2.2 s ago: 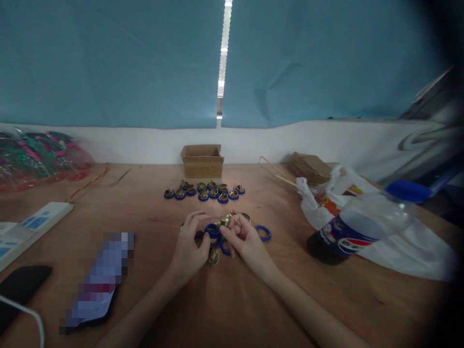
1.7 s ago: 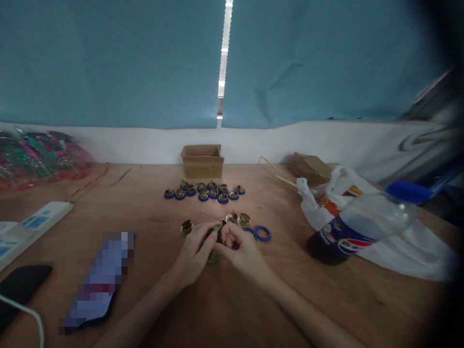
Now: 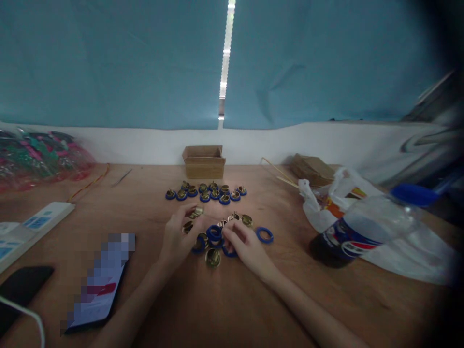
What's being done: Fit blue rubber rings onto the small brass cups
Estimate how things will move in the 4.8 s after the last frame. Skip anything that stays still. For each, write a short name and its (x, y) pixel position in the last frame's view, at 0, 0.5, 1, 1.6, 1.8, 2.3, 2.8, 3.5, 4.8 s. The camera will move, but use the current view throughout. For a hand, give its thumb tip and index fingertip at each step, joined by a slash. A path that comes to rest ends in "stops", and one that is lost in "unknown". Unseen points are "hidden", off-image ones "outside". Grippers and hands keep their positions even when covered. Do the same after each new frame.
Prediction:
small brass cup: (197, 212) (172, 218) (174, 221) stops
small brass cup: (225, 197) (225, 197) (225, 197) (223, 197) (223, 196) (215, 224) (217, 225) (215, 228) (214, 232)
blue rubber ring: (225, 200) (225, 200) (225, 200) (222, 200) (223, 200) (214, 219) (214, 221) (214, 223) (213, 228)
left hand: (200, 217)/(198, 206) (178, 218)/(172, 219) (176, 218)/(172, 217) (183, 215)/(186, 211) (186, 214)/(189, 212) (213, 222)/(224, 224) (215, 224)/(220, 220) (215, 223)/(219, 224) (225, 242)/(223, 225)
right hand: (222, 228)/(225, 236) (225, 226)/(219, 227) (233, 206)/(226, 201) (217, 201)/(218, 193) (222, 197)/(225, 198) (219, 227)/(215, 230) (229, 227)/(225, 219) (222, 230)/(221, 223) (226, 231)/(222, 232)

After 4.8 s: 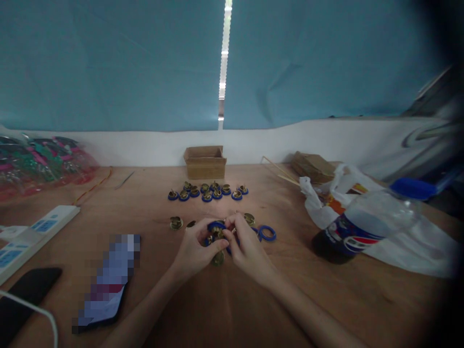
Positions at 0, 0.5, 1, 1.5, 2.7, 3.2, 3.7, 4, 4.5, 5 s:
small brass cup: (217, 231) (208, 220) (221, 222) (225, 218) (223, 225) (202, 214) (172, 209) (176, 211) (183, 217) (184, 217)
blue rubber ring: (216, 227) (209, 220) (212, 228) (213, 229) hidden (214, 228) stops
left hand: (227, 240)/(226, 224) (214, 223)/(213, 215) (216, 224)/(214, 223) (214, 224)/(216, 218) (220, 228)/(226, 221) (198, 212)/(203, 208) (176, 208)/(174, 204) (179, 212)/(180, 205) (188, 215)/(191, 211) (184, 210)/(188, 211)
right hand: (228, 230)/(224, 231) (221, 234)/(220, 228) (222, 226)/(225, 228) (224, 221)/(233, 226) (223, 233)/(233, 246) (231, 216)/(231, 232) (224, 229)/(219, 231) (222, 234)/(216, 235) (224, 217)/(220, 219) (208, 194)/(205, 195)

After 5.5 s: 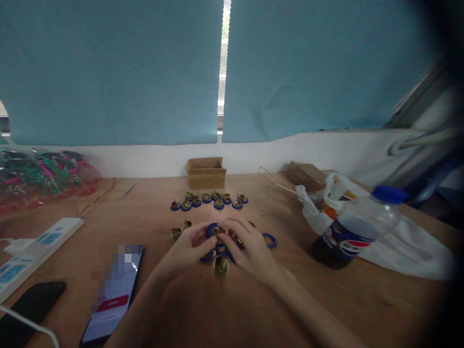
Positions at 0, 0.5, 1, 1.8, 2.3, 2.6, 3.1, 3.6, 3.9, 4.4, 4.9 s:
small brass cup: (216, 231) (221, 235) (221, 238) (222, 231) (220, 231) (220, 231) (230, 218) (218, 224) (216, 226) (223, 231) (226, 232)
blue rubber ring: (213, 230) (219, 233) (220, 236) (220, 236) (220, 235) (220, 236) (220, 234) hidden hidden hidden hidden
left hand: (219, 236)/(224, 227) (224, 242)/(229, 229) (225, 244)/(230, 231) (214, 237)/(217, 233) (211, 238)/(212, 233) (210, 239)/(212, 236) (219, 239)/(220, 234) (210, 225)/(219, 231) (211, 224)/(217, 227) (218, 231)/(223, 228) (221, 234)/(224, 230)
right hand: (222, 233)/(216, 228) (229, 239)/(224, 231) (229, 241)/(226, 235) (225, 242)/(222, 236) (223, 243)/(225, 232) (223, 243)/(226, 237) (230, 234)/(232, 224) (219, 252)/(212, 235) (223, 248)/(214, 232) (222, 242)/(221, 242) (223, 244)/(226, 254)

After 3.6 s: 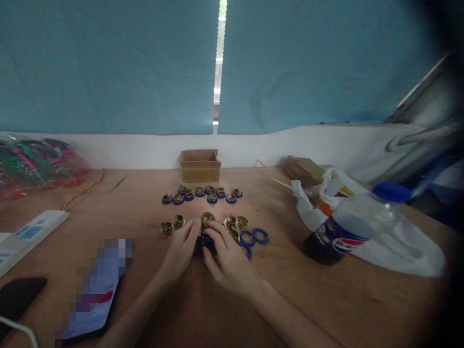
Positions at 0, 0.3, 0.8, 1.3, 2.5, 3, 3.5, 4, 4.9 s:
small brass cup: (208, 219) (206, 222) (212, 228) (216, 228) (153, 210) (155, 218) (171, 234) (172, 235) (174, 238)
small brass cup: (212, 197) (212, 197) (212, 197) (212, 197) (212, 197) (212, 197) (212, 197) (206, 201) (210, 231)
blue rubber ring: (212, 200) (212, 200) (212, 200) (212, 200) (212, 200) (212, 200) (212, 200) (205, 204) (210, 228)
left hand: (200, 221)/(210, 226) (201, 219)/(208, 222) (209, 227)/(214, 224) (211, 230)/(215, 226) (160, 208)/(159, 208) (160, 217)/(155, 214) (165, 225)/(163, 224) (182, 211)/(181, 216) (213, 234)/(217, 224)
right hand: (209, 248)/(202, 231) (213, 244)/(204, 228) (212, 238)/(211, 238) (213, 241)/(216, 250) (214, 236)/(215, 243) (217, 233)/(215, 238) (218, 196)/(218, 197) (210, 198)/(212, 204) (221, 233)/(216, 225)

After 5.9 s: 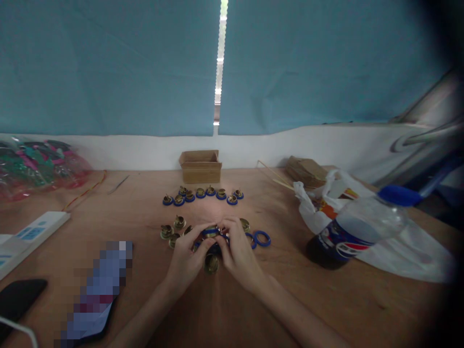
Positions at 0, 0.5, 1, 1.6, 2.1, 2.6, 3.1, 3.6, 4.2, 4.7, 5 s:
small brass cup: (213, 234) (214, 230) (211, 228) (212, 229) (212, 227) (214, 218) (209, 225) (209, 229) (213, 233) stops
left hand: (212, 237)/(216, 225) (207, 237)/(211, 229) (204, 235)/(203, 230) (207, 241)/(206, 236) (206, 239)/(207, 237) (203, 239)/(205, 234) (198, 228)/(207, 225) (206, 229)/(210, 226) (213, 240)/(216, 226) stops
right hand: (220, 235)/(216, 230) (222, 235)/(216, 232) (216, 237)/(216, 227) (220, 238)/(219, 232) (217, 238)/(217, 241) (217, 241)/(214, 231) (213, 247)/(208, 240) (219, 235)/(220, 232) (221, 234)/(214, 231) (216, 230)/(217, 242) (215, 232)/(217, 244)

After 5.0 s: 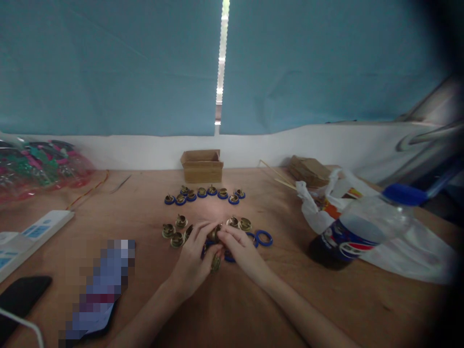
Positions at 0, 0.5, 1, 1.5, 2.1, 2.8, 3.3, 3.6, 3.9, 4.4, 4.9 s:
small brass cup: (217, 232) (182, 214) (200, 220) hidden hidden hidden (197, 221) stops
small brass cup: (233, 198) (233, 198) (233, 198) (233, 199) (218, 216) (212, 229) (211, 234) (212, 236) (211, 235) (214, 228) (213, 229)
blue rubber ring: (233, 201) (233, 201) (233, 201) (232, 202) (216, 219) (211, 226) (210, 231) (211, 232) (210, 231) (215, 232) (213, 234)
left hand: (213, 242)/(219, 223) (191, 218)/(185, 207) (202, 224)/(206, 212) (203, 227)/(206, 221) (209, 227)/(213, 221) (216, 235)/(218, 226) (215, 237)/(218, 229) (215, 239)/(218, 228) (213, 238)/(215, 226) (206, 234)/(208, 229) (207, 238)/(205, 232)
right hand: (217, 231)/(219, 243) (222, 232)/(219, 236) (227, 228)/(225, 233) (238, 196)/(237, 197) (222, 210)/(223, 215) (220, 233)/(218, 226) (221, 236)/(217, 231) (225, 237)/(219, 234) (222, 235)/(218, 231) (221, 235)/(215, 230) (218, 237)/(216, 230)

